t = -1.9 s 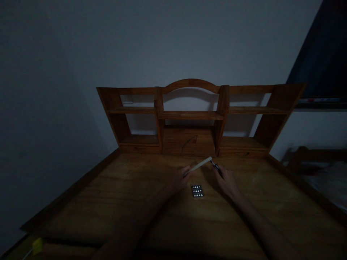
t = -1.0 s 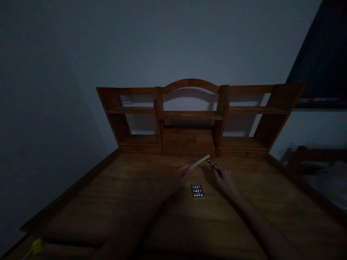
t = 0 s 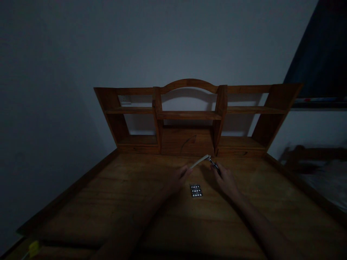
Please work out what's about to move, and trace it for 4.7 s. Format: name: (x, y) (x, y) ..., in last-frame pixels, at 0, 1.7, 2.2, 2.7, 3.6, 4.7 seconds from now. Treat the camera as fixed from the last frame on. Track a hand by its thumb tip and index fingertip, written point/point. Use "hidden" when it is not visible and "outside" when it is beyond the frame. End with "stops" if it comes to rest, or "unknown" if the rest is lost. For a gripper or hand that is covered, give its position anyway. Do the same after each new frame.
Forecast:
left hand: (191, 170)/(190, 176) (193, 171)/(197, 174) (191, 172)/(196, 176) (191, 170)/(197, 172) (190, 170)/(195, 174) (190, 170)/(192, 168)
right hand: (214, 169)/(212, 169) (213, 170)/(209, 167) (213, 170)/(211, 168) (213, 170)/(211, 169) (211, 171)/(208, 169) (211, 169)/(218, 177)

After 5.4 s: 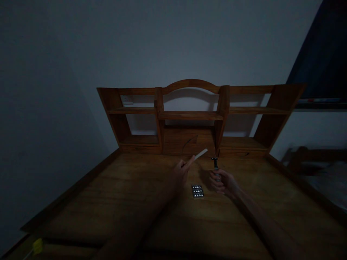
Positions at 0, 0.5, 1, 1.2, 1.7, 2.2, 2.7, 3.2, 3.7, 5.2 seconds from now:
white toothbrush: (195, 158) (199, 161) (202, 163) (200, 161) (201, 162) (199, 162) (200, 165) (198, 165) (191, 159) (176, 166)
black and silver razor: (216, 168) (217, 168) (218, 167) (218, 167) (218, 167) (225, 164) (229, 163) (230, 162) (229, 161) (216, 168)
left hand: (187, 169)/(193, 157) (188, 170)/(197, 161) (191, 173)/(200, 164) (189, 173)/(199, 162) (190, 173)/(199, 162) (193, 170)/(195, 160) (194, 171)/(194, 171) (192, 170)/(192, 172) (186, 166)/(188, 169) (170, 171)/(173, 171)
right hand: (214, 172)/(219, 179) (215, 171)/(220, 178) (216, 171)/(221, 177) (216, 171)/(221, 178) (216, 173)/(220, 179) (216, 167)/(223, 175) (218, 164)/(225, 174) (219, 163)/(226, 173) (219, 164)/(225, 171) (216, 170)/(217, 173)

